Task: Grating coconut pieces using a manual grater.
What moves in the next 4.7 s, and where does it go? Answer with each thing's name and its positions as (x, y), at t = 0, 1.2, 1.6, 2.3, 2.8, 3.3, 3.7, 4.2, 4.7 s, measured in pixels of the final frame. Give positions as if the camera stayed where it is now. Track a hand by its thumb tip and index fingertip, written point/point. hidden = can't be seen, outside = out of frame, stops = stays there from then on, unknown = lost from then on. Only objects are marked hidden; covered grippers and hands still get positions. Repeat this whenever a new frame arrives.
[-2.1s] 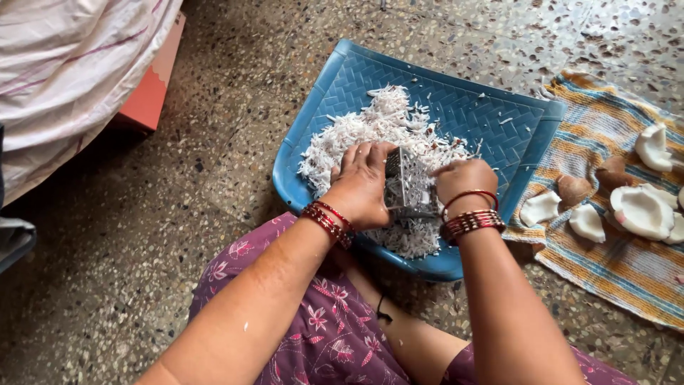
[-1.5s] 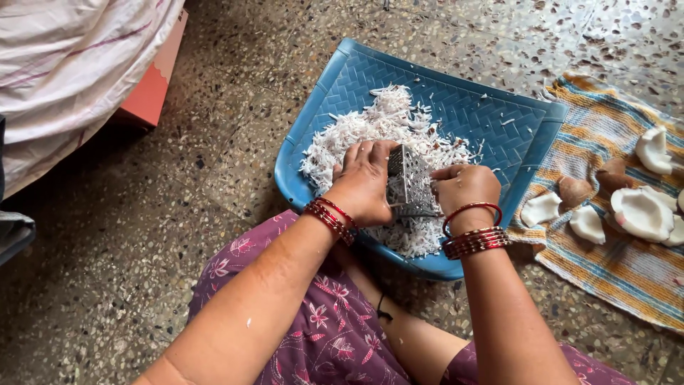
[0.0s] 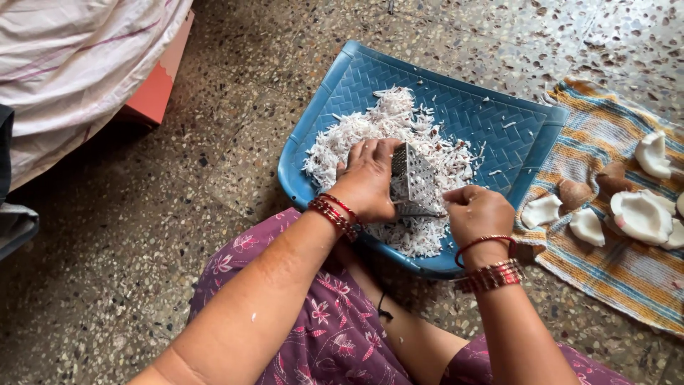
brown-skinned coconut piece: (575, 194) (505, 181) (434, 190) (417, 182) (431, 175) (411, 168) (434, 180) (416, 177) (427, 183)
right hand: (452, 200)/(448, 196) (528, 168)/(518, 169) (444, 199)/(448, 180) (425, 189)/(428, 178) (434, 178)/(427, 167) (418, 170)/(421, 163) (438, 178)/(435, 170) (420, 174)/(416, 168) (434, 184)/(434, 182)

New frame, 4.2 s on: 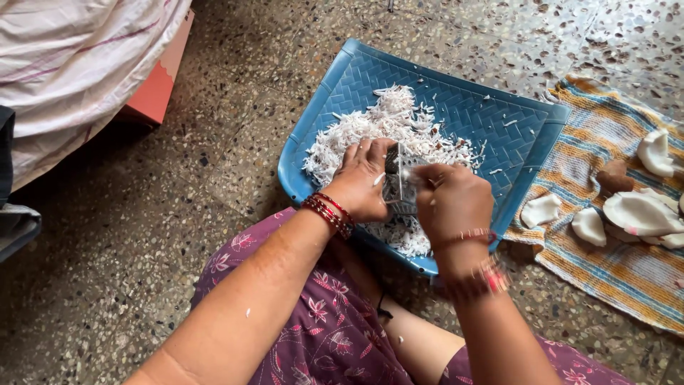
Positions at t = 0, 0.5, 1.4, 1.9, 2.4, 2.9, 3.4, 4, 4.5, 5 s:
brown-skinned coconut piece: (415, 176) (426, 182) (417, 195) (432, 191) (434, 179) (432, 174) (413, 182) (422, 189) (410, 193) (425, 192)
right hand: (419, 173)/(414, 168) (433, 184)/(433, 181) (427, 197)/(425, 193) (439, 189)/(434, 187) (434, 177)/(432, 173) (428, 167)/(428, 163) (421, 178)/(418, 173) (420, 185)/(419, 176) (425, 191)/(413, 184) (433, 192)/(433, 187)

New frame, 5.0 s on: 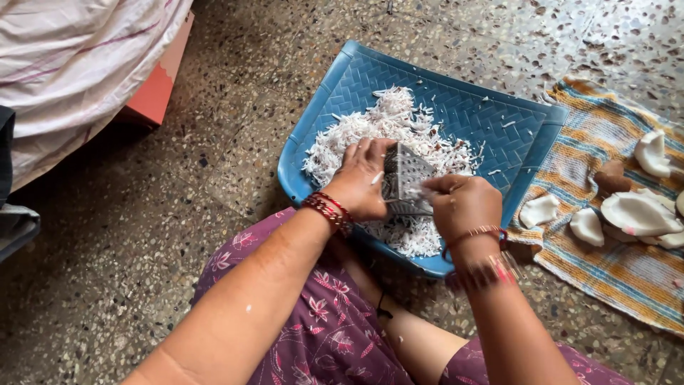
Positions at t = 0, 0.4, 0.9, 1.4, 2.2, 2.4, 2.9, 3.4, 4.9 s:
brown-skinned coconut piece: (424, 191) (418, 184) (407, 163) (429, 180) (435, 196) (433, 198) (417, 190) (425, 188) (431, 197)
right hand: (433, 191)/(432, 187) (420, 178)/(422, 173) (414, 167)/(420, 166) (433, 181)/(431, 178) (435, 194)/(435, 191) (427, 190)/(428, 185) (422, 186)/(423, 178) (426, 191)/(430, 189) (429, 195)/(431, 189)

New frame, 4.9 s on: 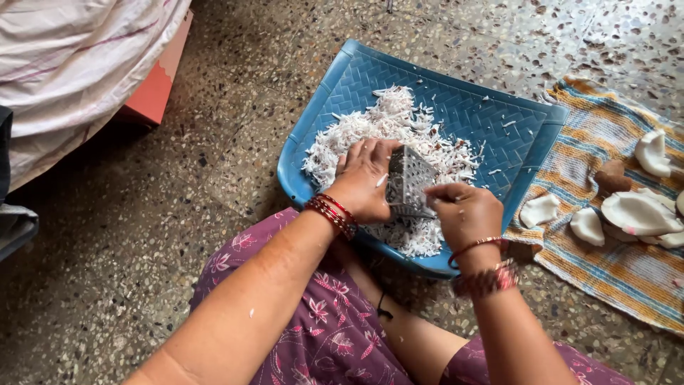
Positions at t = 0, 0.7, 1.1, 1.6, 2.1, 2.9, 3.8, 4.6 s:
metal box grater: (409, 181) (412, 182) (417, 186) (416, 188) (418, 187) (415, 183) (368, 145) (418, 174)
white coconut chunk with brown back: (540, 210) (540, 210) (540, 210) (540, 210) (540, 210) (533, 225) (472, 167) (470, 161)
orange and blue striped towel: (609, 230) (609, 230) (609, 230) (588, 230) (585, 221) stops
left hand: (388, 204)/(398, 143) (388, 198)/(405, 142) (389, 202)/(410, 144) (395, 206)/(416, 146) (396, 207)/(418, 146) (390, 196)/(411, 140) (354, 162)/(356, 108) (387, 191)/(415, 132)
right hand: (427, 196)/(428, 189) (462, 209)/(460, 196) (582, 228)/(590, 227) (522, 244)/(526, 235) (500, 276)/(491, 265) (533, 226)/(553, 226) (474, 170)/(470, 172) (466, 182)/(463, 176)

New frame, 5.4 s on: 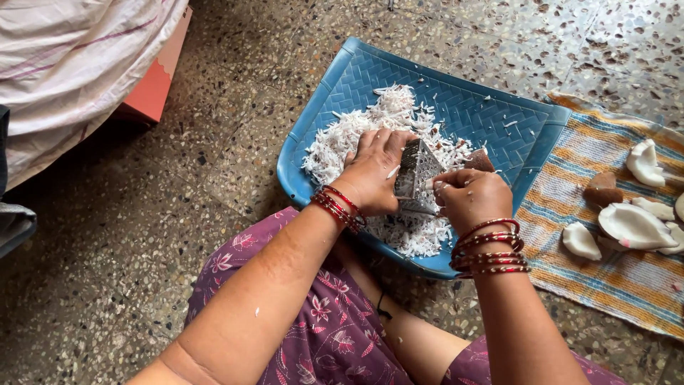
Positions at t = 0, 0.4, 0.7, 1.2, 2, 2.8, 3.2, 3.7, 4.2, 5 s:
left hand: (396, 199)/(414, 138) (393, 200)/(412, 142) (400, 209)/(425, 147) (402, 210)/(423, 145) (404, 206)/(424, 146) (405, 205)/(428, 147) (405, 205)/(427, 147) (406, 202)/(426, 145) (405, 204)/(428, 145) (402, 191)/(418, 132)
right hand: (438, 185)/(436, 184) (431, 182)/(433, 184) (436, 189)/(436, 192) (436, 183)/(437, 187) (441, 191)/(441, 190) (434, 203)/(437, 201) (433, 206)/(438, 205) (433, 206)/(433, 205) (432, 209)/(436, 209) (490, 161)/(484, 150)

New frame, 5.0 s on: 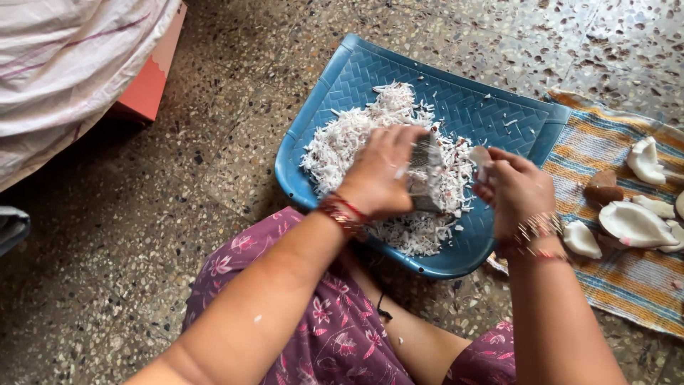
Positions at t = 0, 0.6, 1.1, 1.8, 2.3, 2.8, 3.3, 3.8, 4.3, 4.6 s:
metal box grater: (424, 173) (418, 175) (413, 173) (408, 170) (410, 172) (415, 172) (410, 167) (410, 170) (416, 172) (416, 172)
white coconut chunk with brown back: (480, 161) (441, 192) (430, 170) (426, 166) (426, 166) (438, 172) (423, 174) (424, 172) (439, 176) (438, 173)
left hand: (406, 192)/(423, 131) (397, 189)/(412, 135) (397, 200)/(408, 135) (393, 196)/(396, 133) (396, 198)/(402, 134) stops
right hand: (495, 161)/(489, 150) (439, 189)/(446, 183) (433, 166)/(436, 159) (436, 168)/(425, 159) (438, 167)/(423, 156) (445, 174)/(439, 165) (433, 185)/(423, 170) (434, 172)/(422, 165) (442, 171)/(437, 170) (447, 173)/(438, 165)

